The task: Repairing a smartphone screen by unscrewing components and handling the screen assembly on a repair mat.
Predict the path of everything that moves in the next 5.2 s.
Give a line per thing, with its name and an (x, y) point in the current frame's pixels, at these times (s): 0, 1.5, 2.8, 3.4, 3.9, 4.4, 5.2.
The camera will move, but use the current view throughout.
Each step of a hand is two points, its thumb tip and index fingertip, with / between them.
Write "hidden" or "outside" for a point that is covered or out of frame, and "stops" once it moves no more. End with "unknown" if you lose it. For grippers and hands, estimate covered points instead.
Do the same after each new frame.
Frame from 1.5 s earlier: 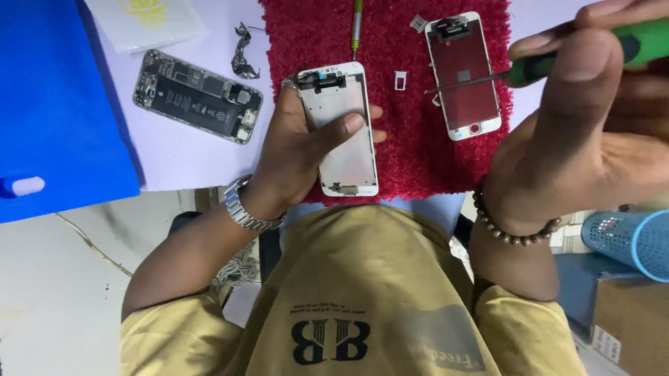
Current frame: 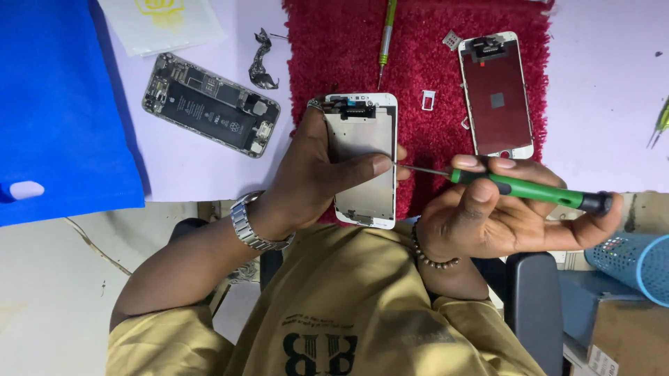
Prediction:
green and black screwdriver: (507, 186) (508, 168) (504, 189) (503, 181) (500, 186) (504, 173) (502, 182)
left hand: (388, 165)/(377, 122) (387, 157)/(358, 129) (388, 157)/(359, 125) (385, 156)/(359, 129) (386, 158)/(358, 130) (387, 159)/(360, 129) (387, 159)/(353, 123)
right hand: (497, 186)/(612, 208) (538, 173)/(603, 142) (506, 186)/(576, 178) (507, 178)/(575, 172) (504, 181)/(574, 175) (524, 178)/(612, 143) (548, 190)/(574, 175)

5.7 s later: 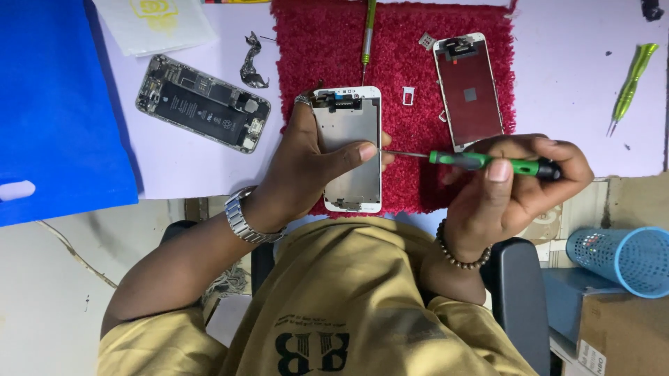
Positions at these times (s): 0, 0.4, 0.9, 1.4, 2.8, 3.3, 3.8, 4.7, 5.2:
green and black screwdriver: (475, 161) (475, 164) (475, 165) (487, 176) (425, 156) (440, 157) (425, 197) (415, 235) (410, 246)
white phone screen with silver backplate: (349, 149) (349, 149) (349, 149) (349, 149) (353, 148) (351, 146) (363, 148) (369, 161) (372, 162)
left hand: (372, 149)/(338, 117) (369, 148)/(339, 115) (370, 147)/(332, 123) (368, 150)/(344, 117) (372, 150)/(338, 120) (324, 101)/(360, 105) (357, 152)/(345, 129) (349, 179)/(358, 122) (342, 179)/(339, 105)
right hand: (500, 155)/(540, 150) (492, 176)/(547, 152) (507, 164)/(539, 155) (520, 175)/(557, 172) (406, 151)/(402, 153) (419, 131)/(422, 138) (385, 185)/(405, 148) (393, 200)/(428, 159) (408, 200)/(407, 160)

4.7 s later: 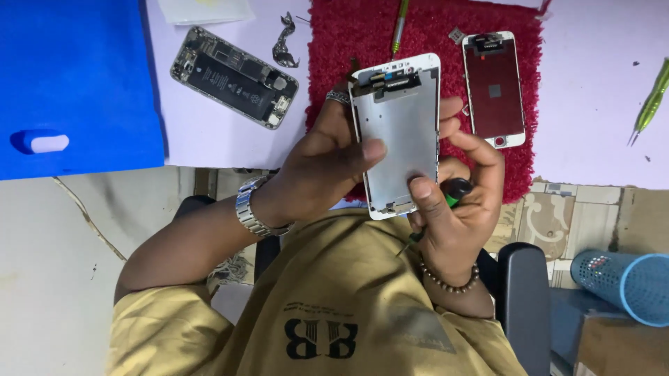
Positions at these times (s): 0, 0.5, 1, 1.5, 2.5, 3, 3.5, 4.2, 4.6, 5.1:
green and black screwdriver: (436, 214) (429, 225) (424, 228) (417, 225) (404, 222) (398, 223) (398, 223) (396, 220) (389, 226) (388, 233)
white phone screen with silver backplate: (397, 136) (400, 138) (391, 130) (381, 108) (372, 93) (370, 91) (371, 92) (373, 96) (372, 104) (351, 105)
left hand: (379, 148)/(390, 98) (371, 149)/(372, 81) (364, 160)/(405, 74) (340, 115)/(363, 63) (380, 141)/(390, 41) (380, 138)/(386, 41) (381, 142)/(383, 43) (379, 144)/(371, 59) (330, 135)/(400, 48) (369, 123)/(376, 78)
right hand: (417, 177)/(454, 141) (432, 177)/(432, 143) (451, 178)/(429, 148) (407, 182)/(430, 152) (406, 182)/(417, 149) (390, 185)/(414, 152) (395, 185)/(412, 155) (393, 173)/(403, 163) (385, 177)/(392, 168) (382, 198)/(384, 172)

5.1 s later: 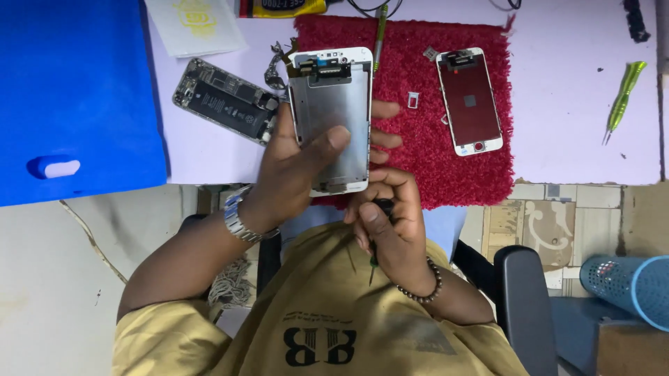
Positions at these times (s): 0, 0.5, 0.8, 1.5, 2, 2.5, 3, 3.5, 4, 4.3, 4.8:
green and black screwdriver: (376, 238) (546, 117) (608, 80) (528, 91) (507, 179) (478, 213) (475, 214) (471, 218) (471, 219) (460, 223) (566, 166)
white phone screen with silver backplate: (331, 121) (333, 133) stops
white phone screen with red backing: (469, 101) (469, 101) (469, 101) (477, 96) (455, 170) (442, 189) (442, 186) (433, 194) (426, 194) stops
left hand: (345, 135)/(353, 96) (343, 125)/(329, 92) (342, 122)/(321, 115) (431, 193)/(448, 163) (410, 169)/(428, 143) (440, 187)/(434, 149) (437, 157)/(447, 147) (430, 142)/(428, 154) (413, 173)/(425, 153) (407, 187)/(422, 158) (419, 187)/(414, 174)
right hand: (369, 205)/(370, 181) (507, 96)/(525, 78) (600, 30)/(582, 61) (481, 116)/(509, 72) (465, 189)/(473, 179) (443, 212)/(454, 196) (440, 212)/(452, 199) (441, 218)/(442, 207) (437, 215)/(460, 170) (433, 220)/(453, 176) (610, 162)/(631, 140)

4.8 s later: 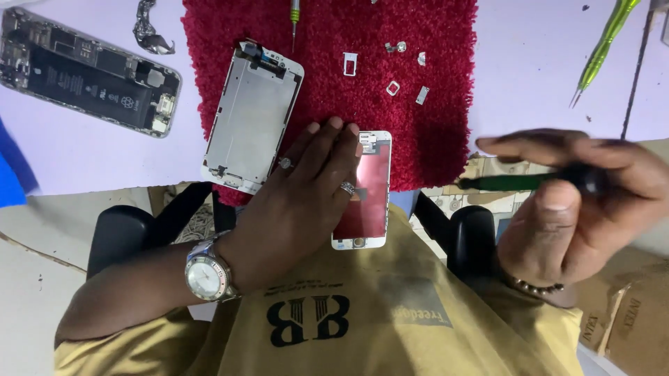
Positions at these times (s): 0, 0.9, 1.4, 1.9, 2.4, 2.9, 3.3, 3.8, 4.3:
green and black screwdriver: (512, 183) (437, 129) (432, 133) (429, 135) (436, 134) (431, 139) (429, 124) (431, 132) (424, 136)
left hand: (354, 185)/(348, 167) (345, 184)/(352, 148) (339, 181)/(354, 145) (350, 188)/(356, 146) (312, 178)/(355, 125) (345, 167)/(347, 144) (364, 177)/(345, 150) (355, 160)/(339, 161) (359, 162)/(345, 149)
right hand: (562, 187)/(591, 157) (473, 125)/(473, 90) (437, 155)/(451, 101) (402, 162)/(434, 103) (438, 142)/(458, 89) (405, 147)/(443, 113) (429, 134)/(465, 58) (428, 141)/(483, 132) (426, 144)/(475, 131)

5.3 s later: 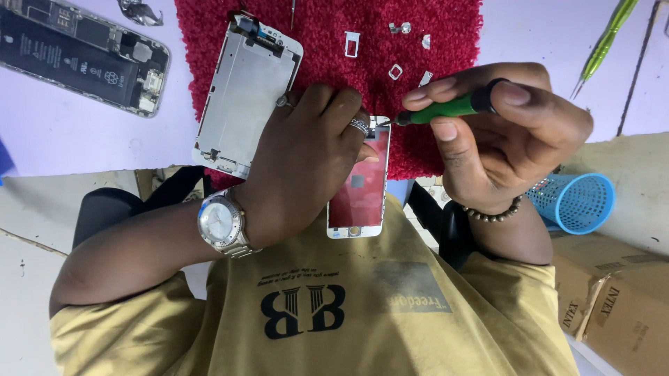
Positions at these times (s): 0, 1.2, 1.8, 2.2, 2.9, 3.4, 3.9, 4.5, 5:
green and black screwdriver: (443, 110) (442, 120) (452, 119) (508, 70) (478, 66) (478, 64) (499, 57) (536, 50) (462, 54)
white phone screen with red backing: (359, 178) (358, 178) (358, 178) (360, 177) (359, 164) (348, 159) (352, 158) (356, 151) (350, 152)
left hand: (349, 140)/(342, 142) (355, 141)/(345, 139) (346, 139)/(342, 142) (369, 147)/(344, 154) (379, 124)/(376, 111) (416, 140)/(388, 124) (373, 123)/(381, 144) (349, 154)/(361, 110) (330, 143)/(345, 115)
right hand: (449, 114)/(511, 100) (427, 131)/(501, 117) (435, 124)/(522, 117) (520, 54)/(611, 21) (492, 47)/(563, 7) (496, 42)/(561, 8) (522, 32)/(574, 13) (520, 43)/(629, 2) (454, 60)/(560, 12)

